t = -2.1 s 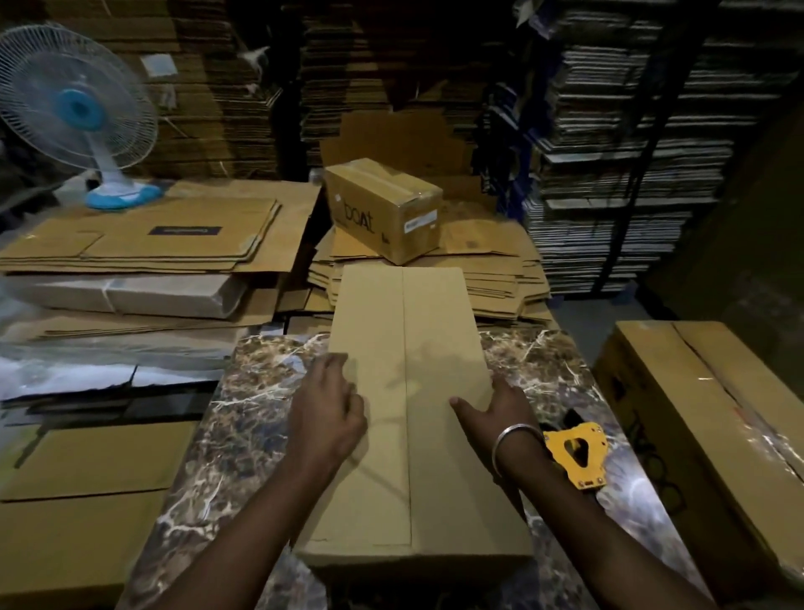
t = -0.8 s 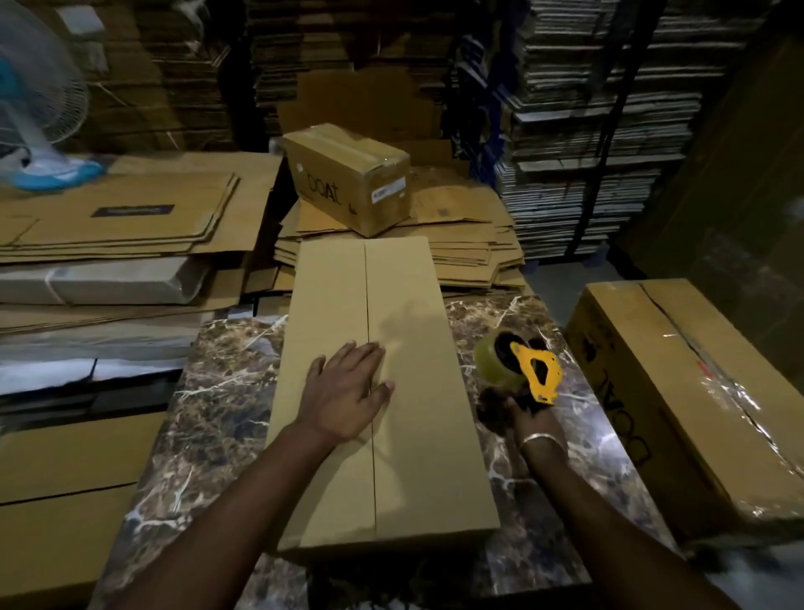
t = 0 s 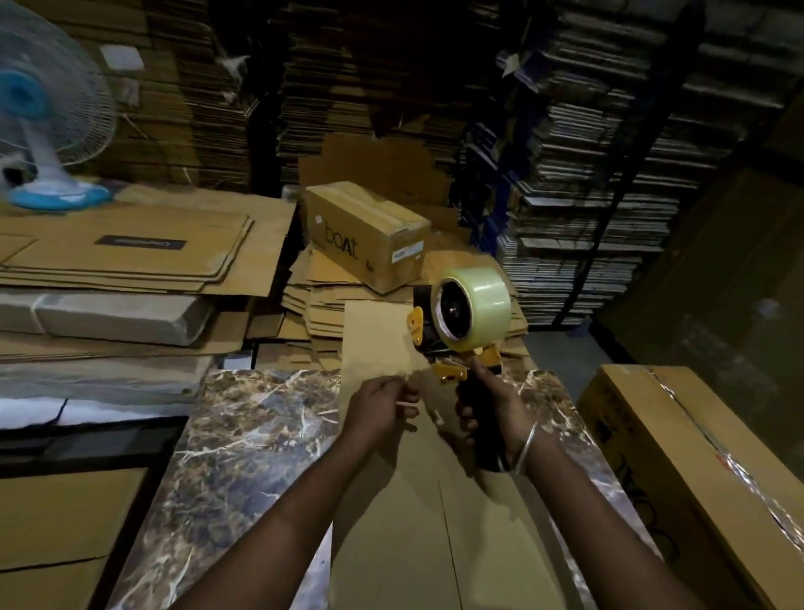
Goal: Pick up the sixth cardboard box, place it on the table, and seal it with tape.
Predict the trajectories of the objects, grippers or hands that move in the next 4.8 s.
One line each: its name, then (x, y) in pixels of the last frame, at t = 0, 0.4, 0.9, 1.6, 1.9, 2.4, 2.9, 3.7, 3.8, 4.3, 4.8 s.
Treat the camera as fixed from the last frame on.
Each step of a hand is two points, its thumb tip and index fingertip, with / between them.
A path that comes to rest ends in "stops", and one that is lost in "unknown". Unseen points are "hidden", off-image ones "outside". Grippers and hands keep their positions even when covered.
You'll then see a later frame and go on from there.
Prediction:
plain long cardboard box: (433, 459) (433, 459) (433, 459) (433, 459) (433, 459) (433, 459) (407, 411) (403, 410) (406, 411) (409, 427) (409, 428)
yellow and black tape dispenser: (462, 342) (457, 326) (469, 321) (476, 312) (474, 317) (454, 324) (440, 307) (430, 309) (430, 307) (435, 344) (438, 355)
left hand: (400, 375)/(415, 395) (388, 341)/(421, 376) (413, 342)/(422, 354) (426, 339)/(430, 343) (408, 348)/(420, 350) (391, 326)/(400, 326) (402, 289)/(401, 296) (403, 294)/(401, 300) (403, 299)/(398, 307) (407, 301)/(397, 313) (411, 342)/(421, 327)
right hand: (468, 361)/(465, 396) (466, 342)/(456, 386) (475, 338)/(459, 380) (487, 330)/(466, 370) (479, 337)/(462, 377) (451, 338)/(438, 377) (437, 323)/(419, 354) (429, 323)/(421, 359) (427, 323)/(420, 359) (432, 362)/(430, 403) (434, 371)/(434, 415)

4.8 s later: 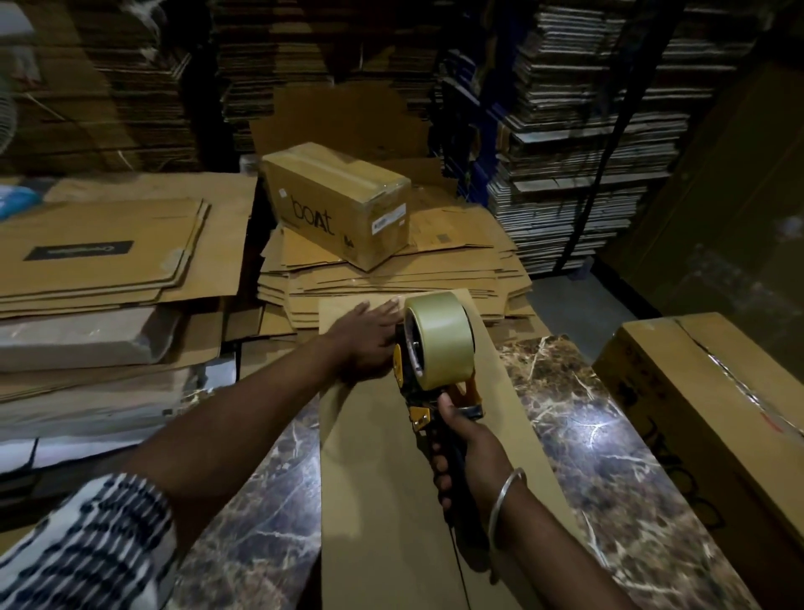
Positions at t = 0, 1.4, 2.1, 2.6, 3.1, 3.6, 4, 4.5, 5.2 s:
plain long cardboard box: (415, 447) (434, 427) (425, 407) (420, 414) (417, 417) (403, 382) (403, 372) (406, 382) (402, 393)
yellow and black tape dispenser: (438, 380) (449, 371) (460, 387) (457, 388) (476, 450) (457, 401) (478, 437) (492, 457) (508, 516)
left hand: (403, 343)/(414, 318) (416, 345)/(422, 318) (403, 316)/(406, 289) (402, 368)/(418, 339) (414, 358)/(421, 329) (419, 371)/(427, 339) (415, 369)/(424, 344) (429, 401)/(447, 371) (458, 432)/(479, 387)
right hand: (436, 395)/(442, 453) (452, 383)/(466, 440) (467, 403)/(486, 464) (461, 403)/(482, 464) (491, 474)/(476, 522) (468, 415)/(456, 470) (498, 469)/(484, 501) (510, 488)/(486, 519) (520, 579)/(506, 566)

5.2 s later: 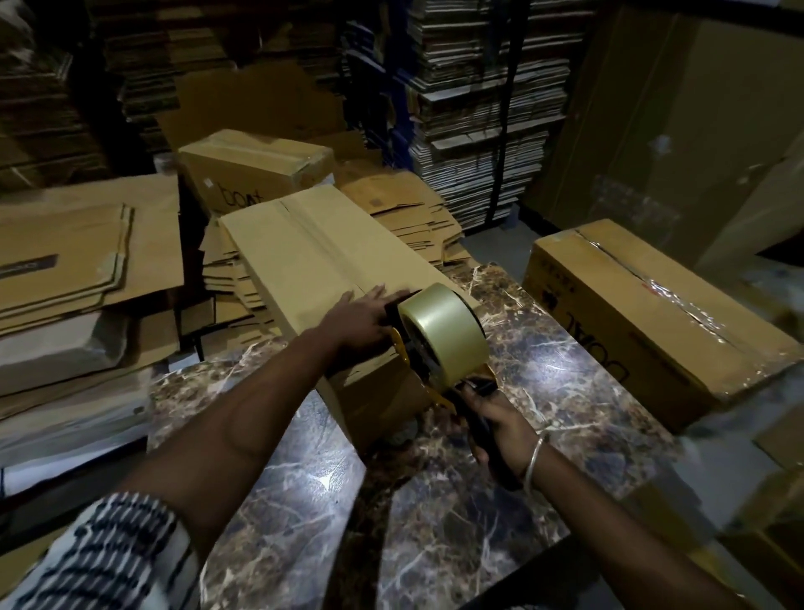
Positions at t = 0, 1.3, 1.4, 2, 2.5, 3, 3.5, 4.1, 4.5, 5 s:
plain long cardboard box: (345, 289) (352, 282) (352, 281) (357, 277) (358, 273) (358, 282) (349, 277) (385, 297) (393, 323) (413, 327)
yellow and black tape dispenser: (442, 358) hidden hidden (468, 395) (501, 381) (535, 371) (548, 366) (536, 302) (470, 275) (386, 292)
left hand: (403, 327)/(413, 289) (433, 334)/(447, 327) (433, 335)/(443, 331) (432, 341)/(446, 336) (432, 346)/(432, 347) (438, 338)/(451, 327) (453, 323)/(477, 276) (440, 362)/(467, 306) (391, 417)/(444, 377) (366, 415)/(324, 370)

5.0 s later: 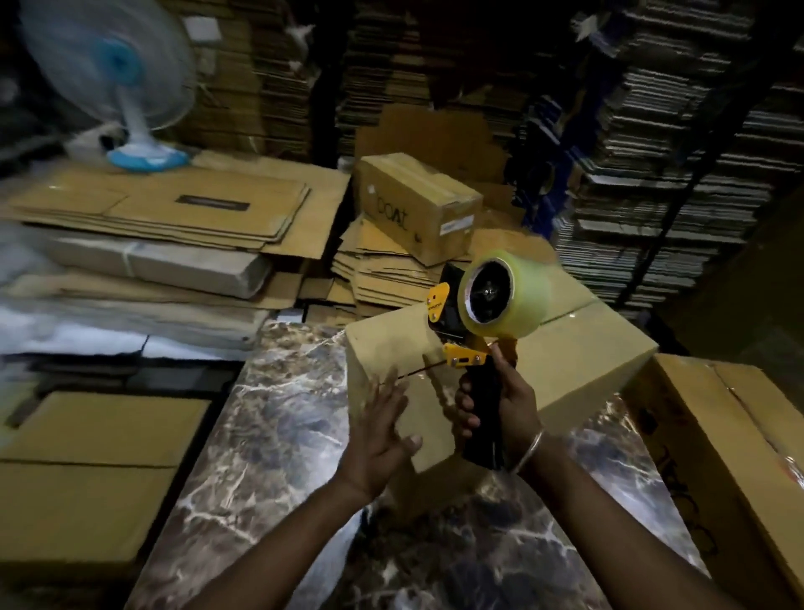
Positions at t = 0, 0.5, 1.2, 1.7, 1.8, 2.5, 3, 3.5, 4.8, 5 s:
plain long cardboard box: (496, 371) (539, 366) (578, 361) (578, 361) (578, 361) (512, 353) (482, 363) (475, 360) (490, 358) (492, 359)
yellow and black tape dispenser: (486, 330) (460, 339) (491, 336) (489, 338) (486, 339) (415, 338) (382, 341) (372, 344) (392, 335) (399, 353)
left hand: (422, 425)/(404, 371) (405, 400)/(376, 380) (409, 334)/(434, 364) (407, 363)/(414, 365) (396, 363)/(405, 365) (343, 312)/(352, 314) (337, 316)/(342, 321) (334, 323)/(343, 328) (373, 302)/(346, 327) (372, 305)/(351, 326)
right hand: (491, 347)/(467, 392) (468, 361)/(458, 408) (504, 359)/(470, 408) (501, 363)/(470, 410) (500, 364)/(470, 412) (421, 359)/(413, 405) (386, 361)/(380, 412) (374, 364)/(372, 407) (396, 348)/(387, 392) (411, 375)/(407, 425)

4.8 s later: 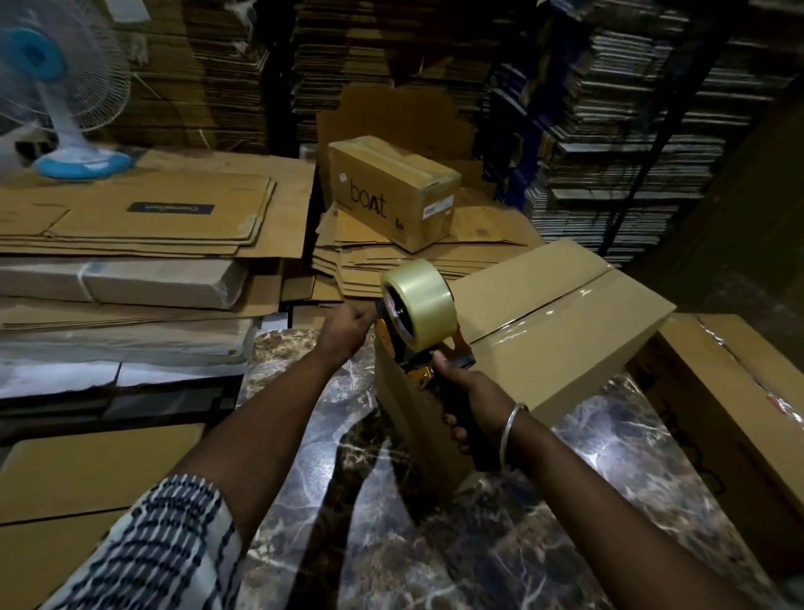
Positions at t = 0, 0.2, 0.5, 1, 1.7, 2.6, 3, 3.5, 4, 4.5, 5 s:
plain long cardboard box: (518, 346) (519, 346) (523, 343) (529, 332) (528, 332) (536, 330) (534, 321) (534, 315) (532, 314) (538, 319) (551, 324)
yellow and black tape dispenser: (422, 337) (437, 356) (456, 377) (470, 371) (468, 363) (507, 400) (504, 377) (529, 398) (526, 405) (545, 436) (558, 481)
left hand: (385, 302)/(359, 331) (381, 304)/(364, 329) (381, 304)/(388, 312) (396, 330)/(394, 304) (412, 346)/(412, 327) (443, 377)/(459, 362) (436, 363)/(454, 338) (449, 346)/(463, 323) (466, 372)/(473, 359) (474, 366)/(484, 348) (493, 377)/(516, 367)
right hand: (431, 351)/(424, 397) (455, 378)/(458, 432) (481, 403)/(477, 445) (487, 406)/(498, 462) (484, 391)/(481, 439) (531, 440)/(548, 495) (524, 409)/(541, 467) (551, 443)/(545, 473) (553, 454)/(537, 459) (577, 492)/(559, 493) (585, 542)/(559, 519)

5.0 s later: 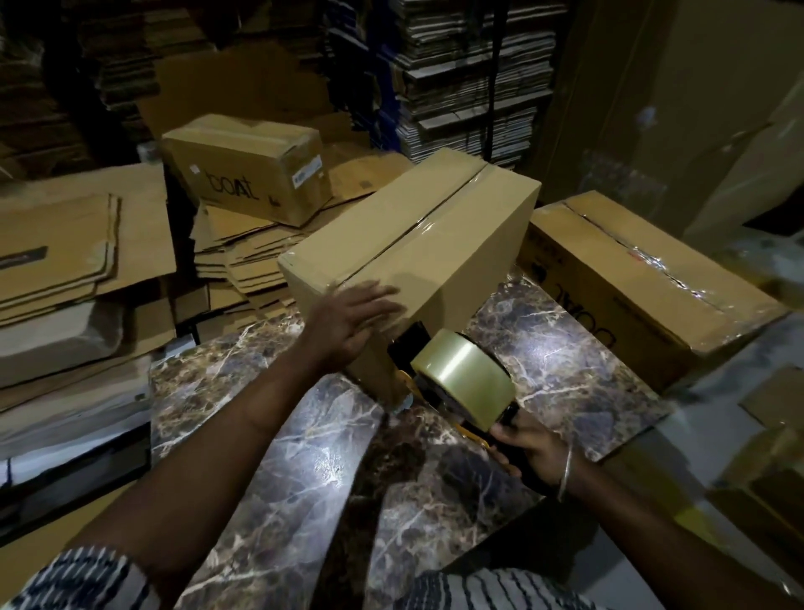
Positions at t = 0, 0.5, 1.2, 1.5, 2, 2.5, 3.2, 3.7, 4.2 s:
plain long cardboard box: (417, 252) (426, 250) (426, 248) (425, 248) (429, 246) (425, 248) (401, 320) (383, 331) (385, 326)
yellow and black tape dispenser: (457, 390) (458, 390) (451, 378) (485, 371) (512, 356) (526, 327) (378, 267) (328, 281) (322, 285)
left hand: (379, 321)/(398, 303) (406, 337)/(421, 335) (406, 345)/(419, 347) (413, 340)/(416, 344) (412, 343)/(408, 337) (409, 334)/(431, 280) (333, 421)/(349, 381) (206, 433)/(198, 405) (168, 405)/(176, 386)
right hand: (483, 432)/(473, 421) (486, 427)/(484, 431) (481, 422)/(474, 423) (506, 413)/(502, 417) (526, 392)/(520, 409) (542, 360)/(520, 390) (386, 291)/(383, 343) (342, 301)/(333, 357) (338, 307)/(332, 363)

